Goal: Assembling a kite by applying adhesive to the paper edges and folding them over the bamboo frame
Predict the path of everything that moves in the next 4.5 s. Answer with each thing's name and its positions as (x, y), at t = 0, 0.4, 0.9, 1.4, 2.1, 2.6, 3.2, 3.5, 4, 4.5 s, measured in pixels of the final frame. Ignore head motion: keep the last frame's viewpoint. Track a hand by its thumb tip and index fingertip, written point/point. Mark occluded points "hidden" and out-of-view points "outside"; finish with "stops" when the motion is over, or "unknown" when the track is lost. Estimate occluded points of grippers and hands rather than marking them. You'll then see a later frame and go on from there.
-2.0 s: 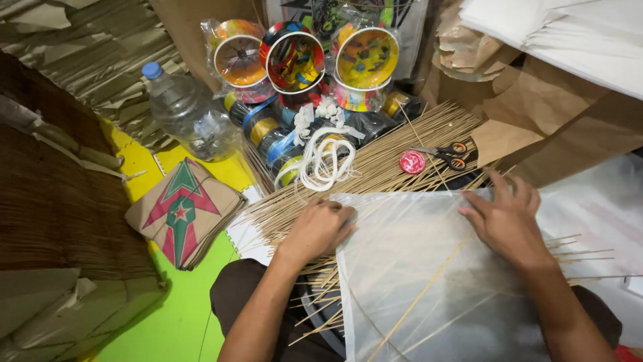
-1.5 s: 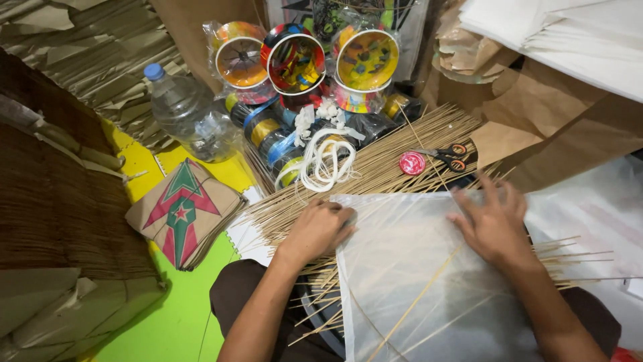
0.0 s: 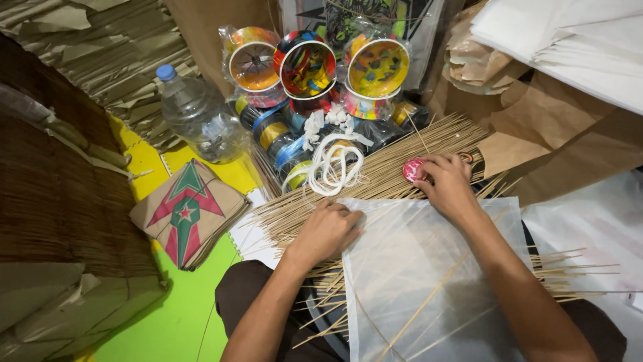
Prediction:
white paper kite with bamboo frame: (439, 280) (441, 280) (440, 281) (442, 286) (432, 289) (428, 288) (429, 285) (423, 289) (413, 288) (414, 289)
left hand: (357, 231)/(360, 216) (358, 231)/(360, 217) (360, 228)/(361, 215) (373, 216)/(371, 206) (443, 209)/(440, 203) (436, 210)/(435, 205) (437, 212)/(436, 204) (429, 221)/(433, 202) (412, 214)/(405, 199) (411, 193)/(417, 157)
right hand: (416, 186)/(419, 179) (415, 185)/(413, 181) (440, 175)/(438, 162) (478, 219)/(475, 200) (466, 221)/(463, 202) (460, 224)/(461, 206) (482, 202)/(486, 188) (436, 173)/(429, 165) (413, 186)/(408, 172) (421, 189)/(423, 174)

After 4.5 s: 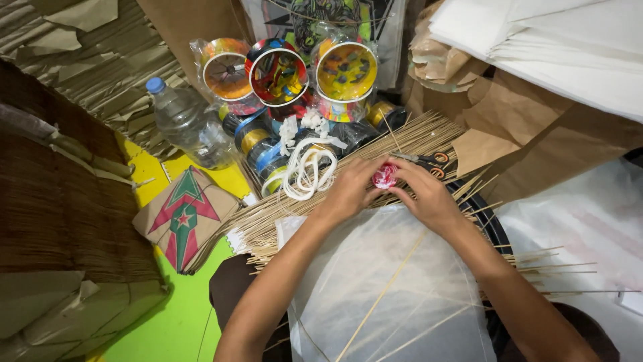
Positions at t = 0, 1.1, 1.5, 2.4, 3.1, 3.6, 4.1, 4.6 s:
left hand: (383, 193)/(387, 158) (389, 196)/(389, 162) (385, 192)/(376, 159) (419, 211)/(419, 203) (415, 214)/(416, 207) (412, 214)/(417, 205) (412, 216)/(417, 205) (413, 215)/(420, 198)
right hand: (389, 189)/(390, 174) (401, 200)/(400, 187) (442, 210)/(443, 194) (448, 211)/(453, 178) (432, 223)/(430, 206) (446, 213)/(451, 204) (443, 221)/(441, 205) (440, 230)/(436, 216)

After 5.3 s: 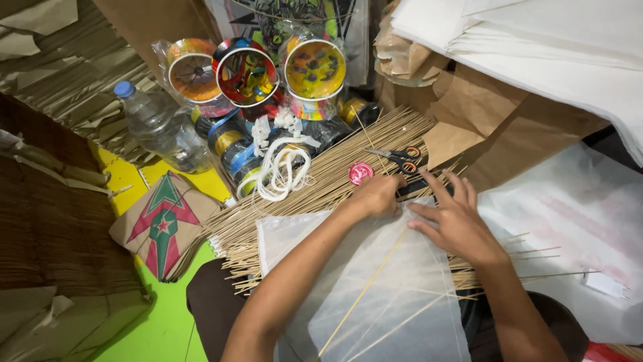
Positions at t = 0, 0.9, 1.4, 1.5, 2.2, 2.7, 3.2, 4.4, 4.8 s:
left hand: (392, 209)/(402, 188) (397, 213)/(403, 199) (390, 215)/(394, 206) (390, 215)/(395, 206) (380, 218)/(386, 209) (366, 216)/(367, 210) (367, 212)/(369, 209) stops
right hand: (412, 226)/(412, 212) (419, 210)/(414, 190) (421, 210)/(414, 192) (421, 210)/(413, 196) (418, 212)/(410, 197) (418, 209)/(410, 198) (400, 211)/(392, 193) (398, 204)/(392, 191) (392, 205)/(383, 188)

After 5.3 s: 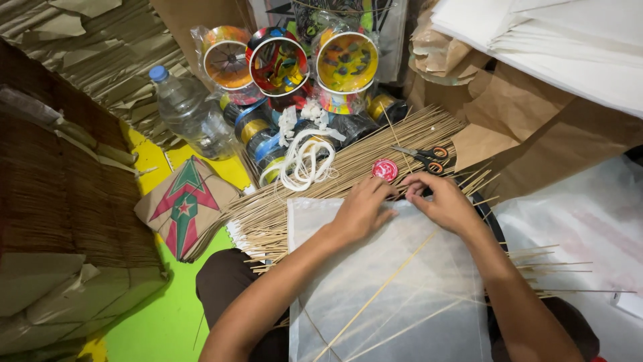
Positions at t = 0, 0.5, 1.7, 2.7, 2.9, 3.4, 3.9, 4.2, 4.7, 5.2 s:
left hand: (393, 215)/(398, 194) (382, 213)/(384, 202) (349, 207)/(347, 200) (341, 210)/(344, 205) (339, 210)/(342, 205) (334, 211)/(336, 211) (328, 214)/(332, 207) (309, 218)/(310, 209) (302, 217)/(304, 210) (307, 207)/(303, 204)

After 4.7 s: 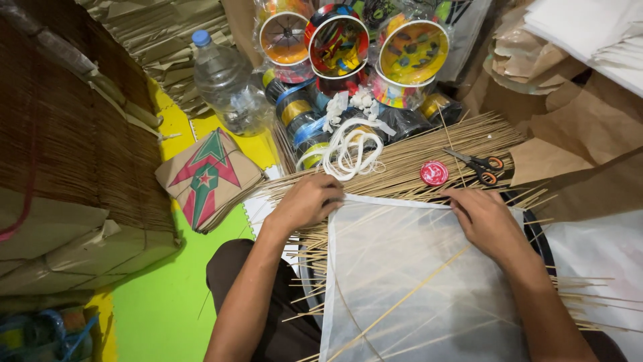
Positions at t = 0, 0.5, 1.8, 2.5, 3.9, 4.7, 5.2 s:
left hand: (337, 206)/(340, 200) (345, 198)/(340, 193) (337, 205)/(338, 196) (341, 207)/(332, 202) (351, 208)/(357, 184) (348, 212)/(355, 185) (344, 210)/(351, 182)
right hand: (452, 210)/(444, 192) (458, 213)/(445, 190) (463, 219)/(446, 192) (462, 225)/(445, 194) (372, 214)/(361, 186) (369, 212)/(359, 181) (383, 214)/(372, 184)

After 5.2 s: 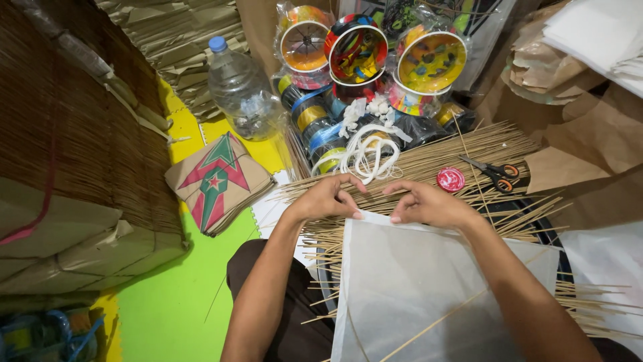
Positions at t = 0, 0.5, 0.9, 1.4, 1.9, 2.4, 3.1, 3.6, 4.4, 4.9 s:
white paper kite with bamboo frame: (444, 296) (441, 295) (442, 298) (443, 300) (442, 301) (440, 300) (435, 302) (442, 302) (443, 303) (460, 304)
left hand: (357, 218)/(364, 191) (359, 218)/(366, 198) (374, 223)/(378, 203) (399, 225)/(397, 224) (395, 231)/(396, 227) (394, 231)/(393, 226) (388, 231)/(388, 223) (371, 227)/(376, 217) (430, 234)/(431, 229) (365, 221)/(366, 217)
right hand: (395, 223)/(384, 193) (426, 221)/(417, 210) (424, 236)/(414, 215) (426, 243)/(414, 217) (412, 235)/(404, 215) (424, 235)/(415, 216) (450, 245)/(439, 223) (476, 242)/(464, 228) (488, 241)/(474, 224) (501, 238)/(490, 223)

